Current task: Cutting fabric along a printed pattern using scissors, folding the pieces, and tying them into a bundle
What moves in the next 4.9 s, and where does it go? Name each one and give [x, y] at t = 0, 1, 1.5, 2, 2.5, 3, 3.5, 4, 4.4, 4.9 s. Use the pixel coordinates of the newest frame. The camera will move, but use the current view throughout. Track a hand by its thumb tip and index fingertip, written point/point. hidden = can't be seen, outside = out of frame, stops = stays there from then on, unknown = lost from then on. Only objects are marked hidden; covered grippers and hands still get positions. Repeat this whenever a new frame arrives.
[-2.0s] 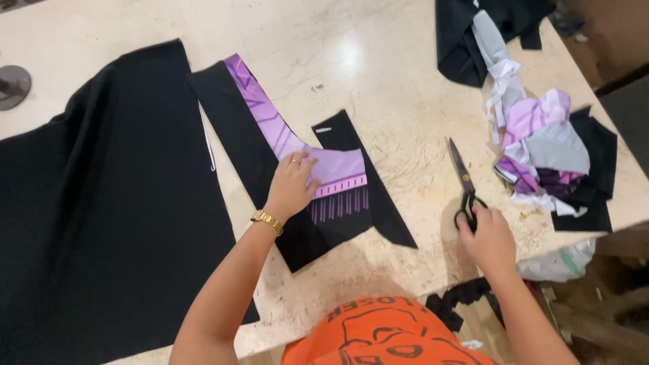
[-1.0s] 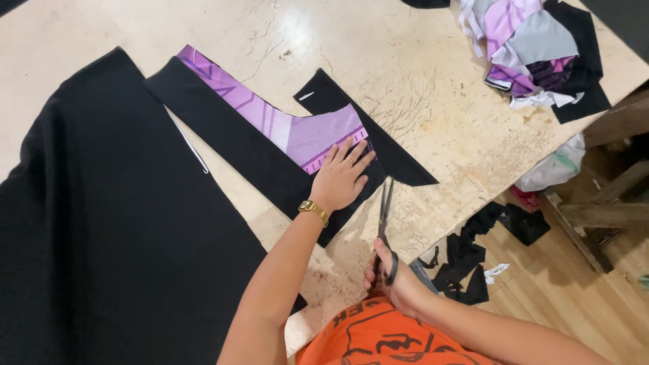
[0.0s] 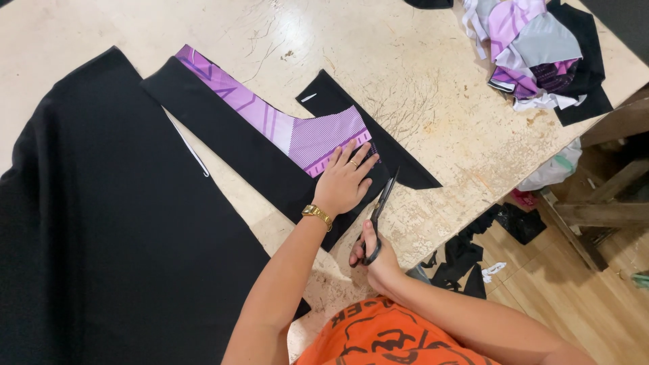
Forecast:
black tailor's scissors: [375, 215] [415, 204] [416, 200] [411, 190] [404, 178] [398, 166] [390, 151] [385, 140] [387, 137] [525, 180]
pointed black fabric scrap: hidden hidden hidden hidden hidden hidden hidden [409, 162] [419, 174] [498, 185]
right hand: [368, 220]/[361, 239] [414, 221]/[426, 240] [413, 223]/[431, 237] [409, 211]/[424, 225] [402, 199]/[419, 213] [391, 185]/[411, 199] [384, 170]/[402, 183] [378, 157]/[396, 171] [382, 150]/[396, 163] [511, 205]/[531, 221]

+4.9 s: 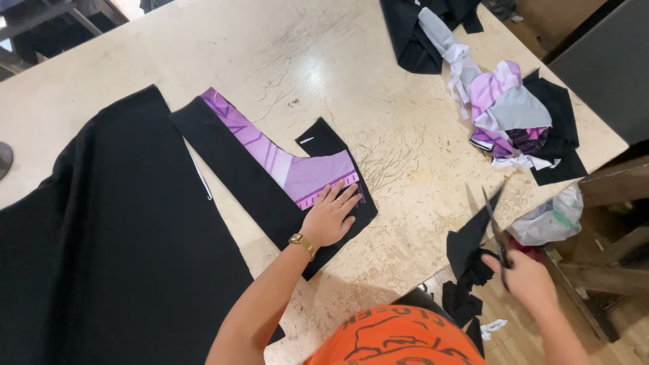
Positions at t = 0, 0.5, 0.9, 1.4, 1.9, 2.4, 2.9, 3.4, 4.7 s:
black tailor's scissors: [497, 231] [497, 202] [482, 147] [409, 107] [394, 108] [384, 110] [376, 111] [381, 106] [521, 164]
purple printed panel layered on black fabric: [278, 185] [289, 185] [291, 184] [286, 178] [284, 177] [283, 177] [283, 177] [282, 176] [288, 184]
pointed black fabric scrap: [469, 233] [493, 199] [493, 199] [493, 199] [493, 199] [493, 199] [493, 199] [493, 199] hidden
small black fabric scrap with white mark: hidden hidden hidden [322, 136] [322, 136] [322, 136] [322, 136] [322, 136] [491, 225]
left hand: [354, 216]/[360, 194] [359, 201]/[363, 192] [371, 181]/[352, 165] [383, 180]/[352, 164] [382, 179]/[350, 163] [382, 180]/[350, 163] [383, 180]/[350, 164] [383, 180]/[350, 164] [427, 229]/[424, 212]
right hand: [482, 253]/[502, 272] [494, 235]/[484, 234] [460, 183]/[463, 185] [405, 142]/[415, 138] [404, 143]/[409, 138] [390, 147]/[397, 142] [379, 154]/[389, 144] [373, 157]/[389, 148] [487, 201]/[512, 214]

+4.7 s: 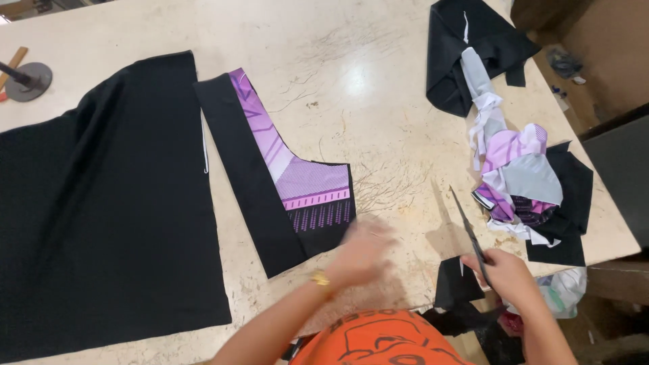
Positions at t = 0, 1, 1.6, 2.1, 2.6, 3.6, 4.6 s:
black tailor's scissors: [472, 235] [421, 137] [373, 113] stops
purple printed panel layered on black fabric: [276, 180] [332, 200] [314, 171] [308, 166] [305, 170] [309, 173] [320, 185]
left hand: [394, 265]/[398, 247] [360, 218]/[337, 194] [277, 187]/[281, 183] [288, 242]/[290, 221] [344, 214]/[327, 185] [311, 203]/[315, 192] [367, 248]/[363, 211]
right hand: [463, 257]/[484, 278] [416, 176]/[423, 161] [342, 156]/[354, 125] [337, 135]/[346, 103] [337, 135]/[346, 103] [335, 124]/[343, 93] [334, 120]/[340, 88]

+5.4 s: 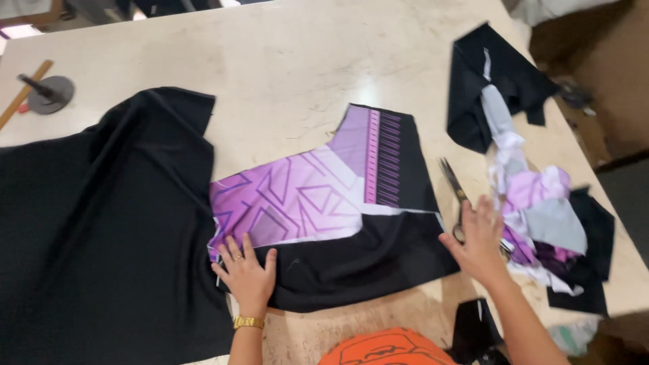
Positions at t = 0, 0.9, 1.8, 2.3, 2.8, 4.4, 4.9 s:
purple printed panel layered on black fabric: [335, 218] [324, 222] [323, 204] [333, 215] [334, 227] [364, 295] [364, 295]
purple and grey printed fabric panel with pale reverse: [542, 218] [542, 218] [542, 218] [542, 218] [542, 218] [572, 239] [558, 249]
left hand: [274, 252]/[244, 234] [282, 304]/[249, 286] [284, 300]/[251, 284] [280, 299]/[250, 284] [248, 299]/[218, 289] [343, 277]/[298, 227] [408, 296]/[397, 296]
right hand: [443, 235]/[465, 201] [375, 124]/[376, 110] [365, 97]/[367, 98] [394, 106]/[397, 101] [381, 238]/[382, 234] [602, 157]/[596, 160] outside/[645, 166]

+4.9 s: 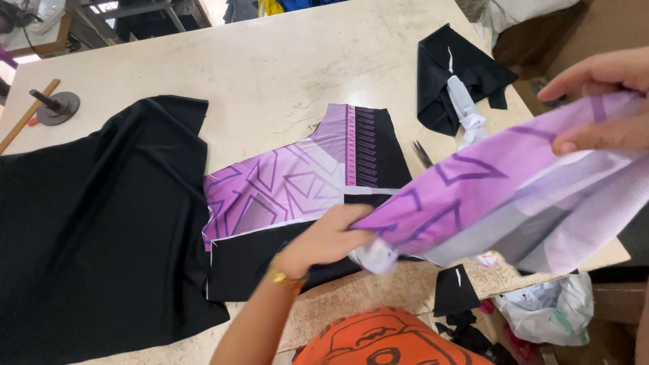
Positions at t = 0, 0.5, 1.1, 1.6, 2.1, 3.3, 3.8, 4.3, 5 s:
purple printed panel layered on black fabric: [309, 203] [309, 203] [309, 203] [309, 203] [309, 203] [309, 203] [309, 203] [309, 203] [265, 86]
purple and grey printed fabric panel with pale reverse: [507, 198] [362, 253] [380, 249] [415, 216] [311, 164] [317, 206] [323, 216] [325, 216] [324, 222]
left hand: [372, 239]/[364, 242] [253, 223]/[272, 239] [253, 307]/[272, 308] [223, 279]/[237, 265] [73, 224]/[72, 221] [191, 294]/[191, 285] [240, 306]/[231, 294] [232, 209]/[225, 196] [223, 188]/[226, 179]
right hand: [555, 151]/[544, 99] [384, 145]/[390, 132] [512, 186]/[487, 184] unknown

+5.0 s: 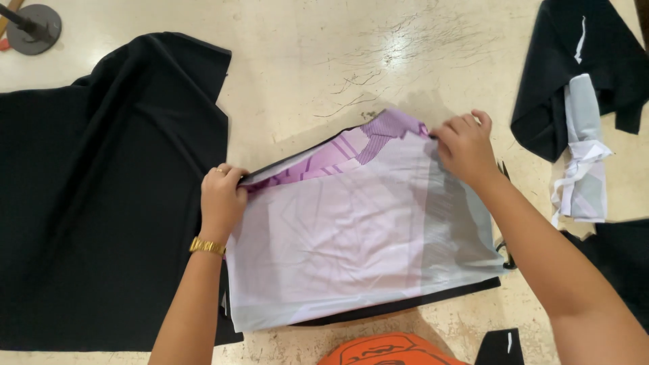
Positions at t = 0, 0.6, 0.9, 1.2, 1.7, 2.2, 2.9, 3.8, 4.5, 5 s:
purple printed panel layered on black fabric: [340, 157] [356, 237] [354, 240] [354, 240] [351, 243] [349, 249] [349, 252] [353, 245] [354, 242] [348, 257]
purple and grey printed fabric panel with pale reverse: [355, 233] [338, 288] [331, 285] [302, 273] [301, 272] [299, 276] [285, 275] [267, 271] [261, 270] [261, 293]
left hand: [241, 186]/[245, 176] [286, 296]/[282, 274] [335, 327]/[328, 307] [322, 295]/[319, 285] [292, 311]/[283, 298] [240, 301]/[232, 288] [301, 287]/[304, 278] [314, 279]/[325, 269] [336, 269]/[344, 266] [330, 280]/[335, 278]
right hand: [439, 141]/[436, 135] [448, 289]/[449, 265] [450, 290]/[443, 282] [444, 264]/[446, 244] [448, 269]/[441, 253] [442, 270]/[450, 256] [451, 246]/[445, 233] [427, 262]/[420, 259] [405, 278]/[403, 263] [397, 275]/[396, 266]

